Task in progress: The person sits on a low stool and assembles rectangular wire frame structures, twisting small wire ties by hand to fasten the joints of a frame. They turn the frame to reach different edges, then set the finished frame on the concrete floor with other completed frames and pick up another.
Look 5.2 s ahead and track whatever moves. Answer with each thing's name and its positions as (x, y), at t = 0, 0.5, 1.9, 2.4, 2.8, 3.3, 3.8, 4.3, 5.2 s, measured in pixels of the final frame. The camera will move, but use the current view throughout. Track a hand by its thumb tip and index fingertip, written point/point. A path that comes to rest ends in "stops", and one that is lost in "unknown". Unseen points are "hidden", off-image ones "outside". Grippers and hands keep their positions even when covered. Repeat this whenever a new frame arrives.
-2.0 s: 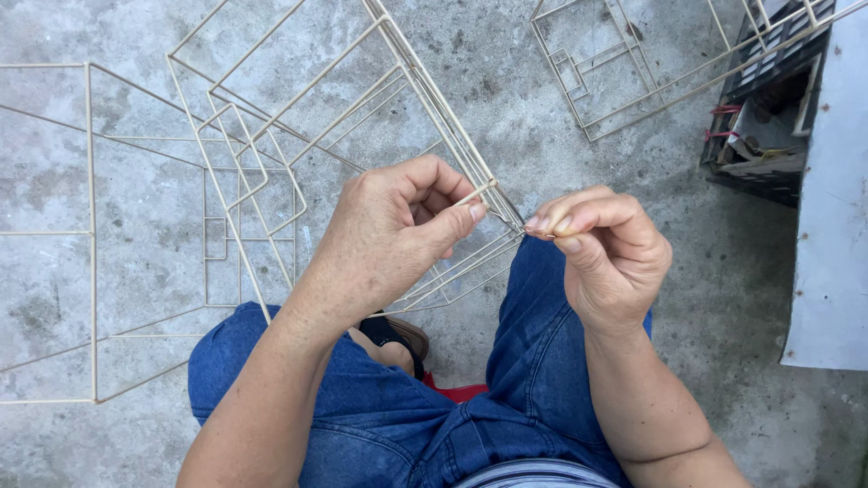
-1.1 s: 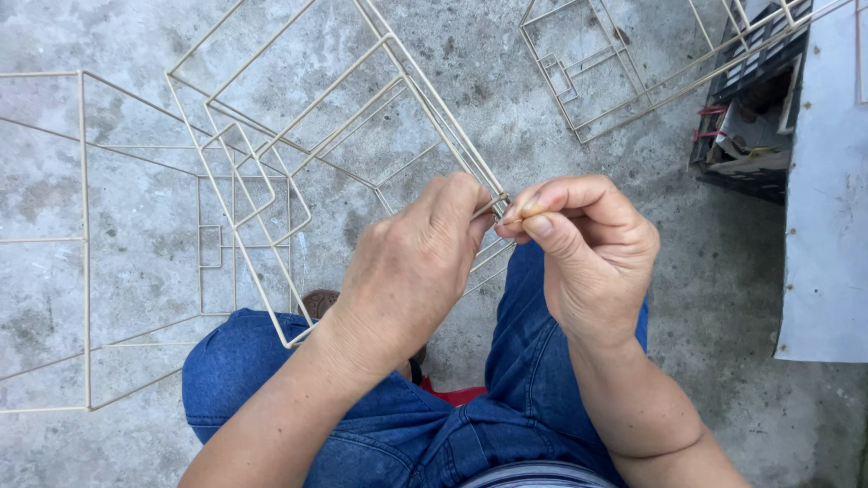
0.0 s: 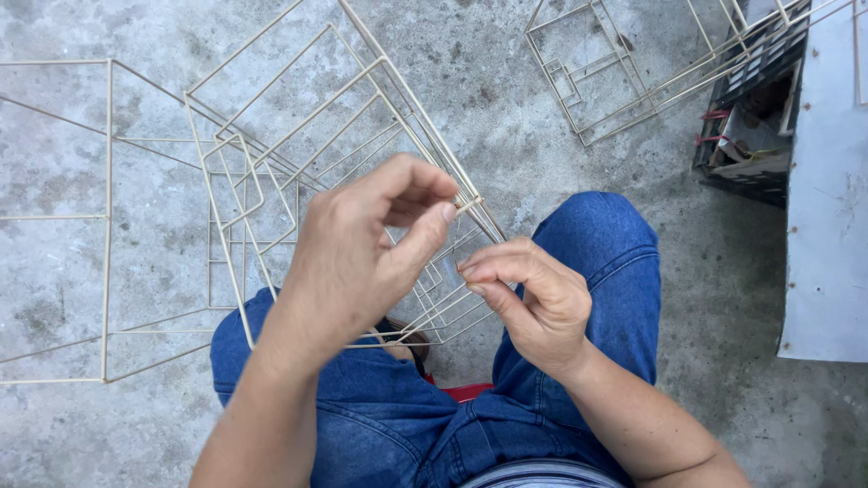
cream rectangular wire frame: (346, 197) (354, 194) (379, 191) (403, 159) (403, 159) (403, 159) (403, 159) (430, 170) (397, 58)
small copper wire tie: (464, 270) (467, 269) hidden (470, 239) (504, 243) (552, 249) (851, 187) hidden hidden
left hand: (442, 200)/(441, 185) (463, 278)/(450, 249) (414, 228)/(420, 222) (460, 246)/(465, 240) (438, 261)/(441, 252) (466, 275)/(475, 251) (257, 239)/(243, 223) (332, 142)/(347, 110) (269, 81)/(290, 70)
right hand: (473, 281)/(476, 274) (465, 283)/(474, 274) (499, 268)/(479, 234) (531, 187)/(535, 144) (477, 273)/(475, 248) (567, 267)/(568, 256) (841, 194)/(863, 177) (541, 37)/(516, 53) (503, 41)/(498, 17)

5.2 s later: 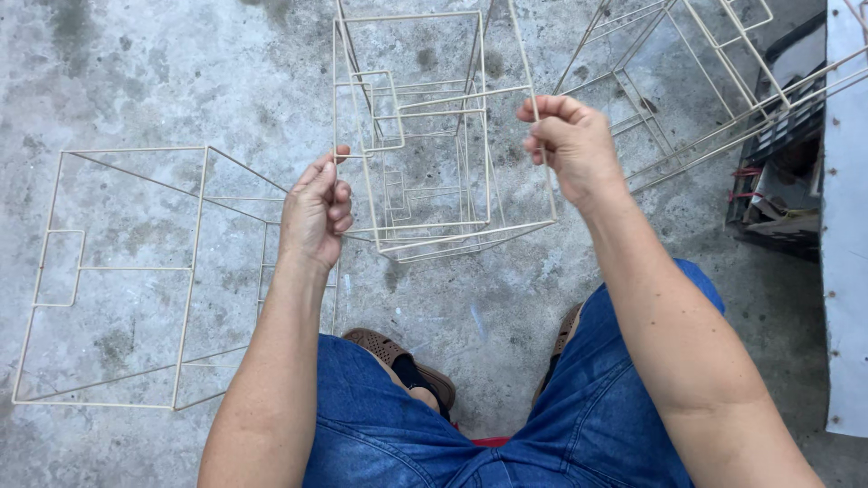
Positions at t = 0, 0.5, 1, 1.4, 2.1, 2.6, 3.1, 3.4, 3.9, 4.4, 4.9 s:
cream rectangular wire frame: (437, 142) (461, 144) (464, 136) (459, 165) (475, 262) (479, 206) (403, 191) (375, 226) (366, 205) (390, 221) (403, 221)
left hand: (329, 162)/(346, 151) (387, 179)/(398, 166) (366, 170)/(382, 158) (360, 159)/(402, 167) (404, 276)/(408, 247) (438, 384)/(449, 351) (297, 188)/(262, 150) (407, 242)/(407, 214) (410, 264)/(414, 245) (447, 278)/(451, 257) (461, 272)/(465, 261)
right hand: (530, 126)/(526, 107) (550, 110)/(547, 91) (581, 109)/(574, 86) (549, 139)/(539, 115) (596, 132)/(561, 158) (542, 192)/(529, 158) (502, 284)/(504, 276) (502, 310)/(494, 312) (495, 311)/(485, 288) (497, 294)/(486, 283) (507, 286)/(527, 263)

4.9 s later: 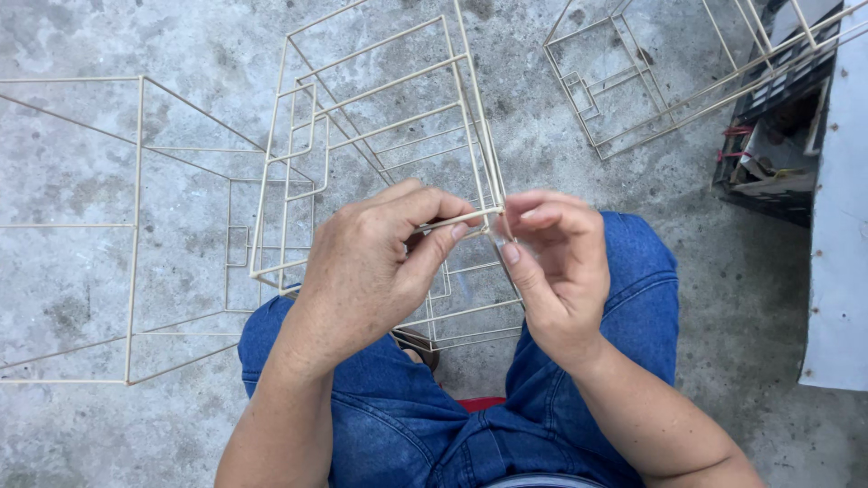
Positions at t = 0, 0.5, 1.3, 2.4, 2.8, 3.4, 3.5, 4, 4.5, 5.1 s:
small copper wire tie: (495, 228) (497, 222) (506, 215) (508, 213) hidden hidden hidden hidden hidden hidden
left hand: (460, 231)/(465, 217) (465, 229)/(472, 206) (478, 233)/(490, 217) (487, 213)/(471, 220) (502, 208)/(462, 231) (518, 201)/(479, 233) (519, 201)/(483, 230) (521, 204)/(477, 222) (515, 202)/(482, 208) (517, 202)/(477, 224)
right hand: (511, 247)/(535, 220) (498, 270)/(502, 230) (512, 243)/(530, 212) (510, 236)/(520, 214) (509, 232)/(520, 213) (512, 247)/(536, 230) (494, 253)/(525, 241) (494, 226)/(530, 224) (489, 229)/(535, 210) (491, 230)/(530, 222)

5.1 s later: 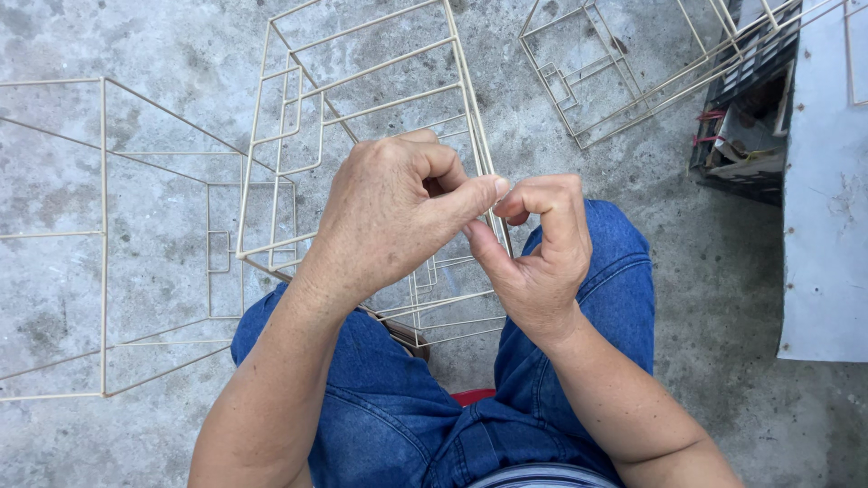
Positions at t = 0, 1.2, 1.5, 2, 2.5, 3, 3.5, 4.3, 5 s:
cream rectangular wire frame: (377, 156) (375, 158) (374, 159) (370, 160) (361, 166) (353, 174) (353, 175) (351, 182) (347, 178)
small copper wire tie: hidden hidden hidden hidden hidden hidden hidden (463, 239) (483, 222)
left hand: (492, 188)/(454, 213) (488, 187)/(462, 200) (488, 187)/(470, 189) (482, 190)/(475, 204) (473, 195)/(462, 212) (468, 209)/(447, 229) (470, 205)/(451, 229) (445, 257)/(444, 241) (444, 255)/(444, 215)
right hand: (470, 219)/(507, 208) (479, 214)/(508, 207) (477, 208)/(513, 195) (480, 213)/(506, 201) (477, 221)/(499, 207) (512, 216)/(514, 211) (465, 237)/(484, 233) (481, 234)/(491, 225) (501, 240)/(498, 230)

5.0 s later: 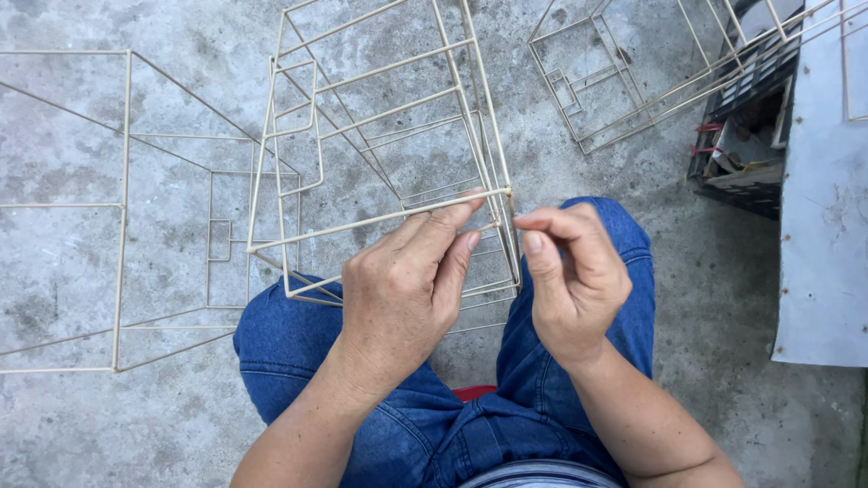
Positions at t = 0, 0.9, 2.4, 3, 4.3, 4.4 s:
cream rectangular wire frame: (387, 156) (391, 161) (438, 146) (426, 155) (435, 151) (436, 151)
small copper wire tie: (511, 207) (505, 214) (535, 218) (516, 217) (552, 229) (550, 229)
left hand: (476, 236)/(480, 196) (482, 244)/(493, 206) (528, 213)/(533, 184) (522, 218)/(522, 206) (532, 226)/(522, 208) (529, 223)/(522, 207)
right hand: (529, 226)/(526, 216) (520, 236)/(514, 224) (550, 255)/(555, 252) (520, 203)/(523, 208) (587, 222)/(562, 228) (571, 221)/(551, 202)

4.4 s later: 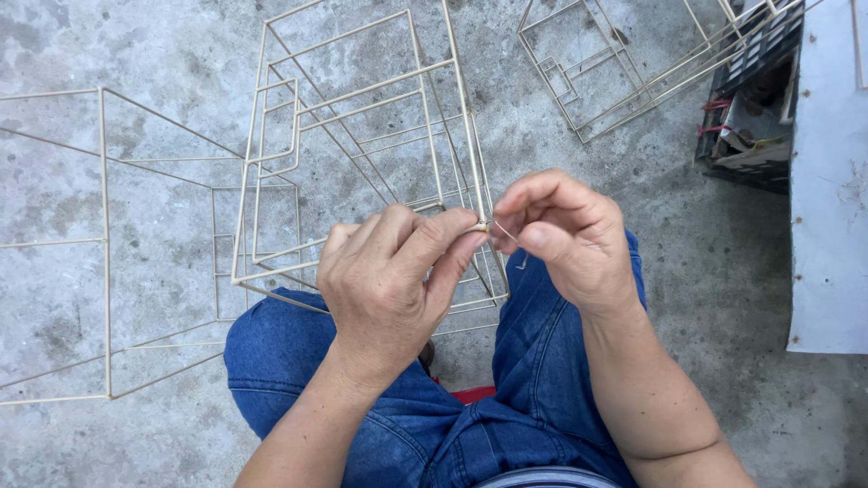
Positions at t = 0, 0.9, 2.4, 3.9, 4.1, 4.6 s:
cream rectangular wire frame: (374, 168) (372, 170) (383, 177) (410, 197) (418, 203) (435, 213)
small copper wire tie: (509, 237) (506, 237) hidden (510, 303) (519, 307) hidden
left hand: (480, 234)/(468, 219) (461, 230)/(460, 223) (477, 249)/(484, 236) (490, 315)/(492, 295) (504, 299)/(495, 314) (539, 310)/(532, 312)
right hand: (528, 229)/(509, 208) (489, 216)/(497, 195) (487, 248)/(474, 252) (526, 318)/(525, 314) (533, 323)/(531, 314) (537, 265)/(516, 231)

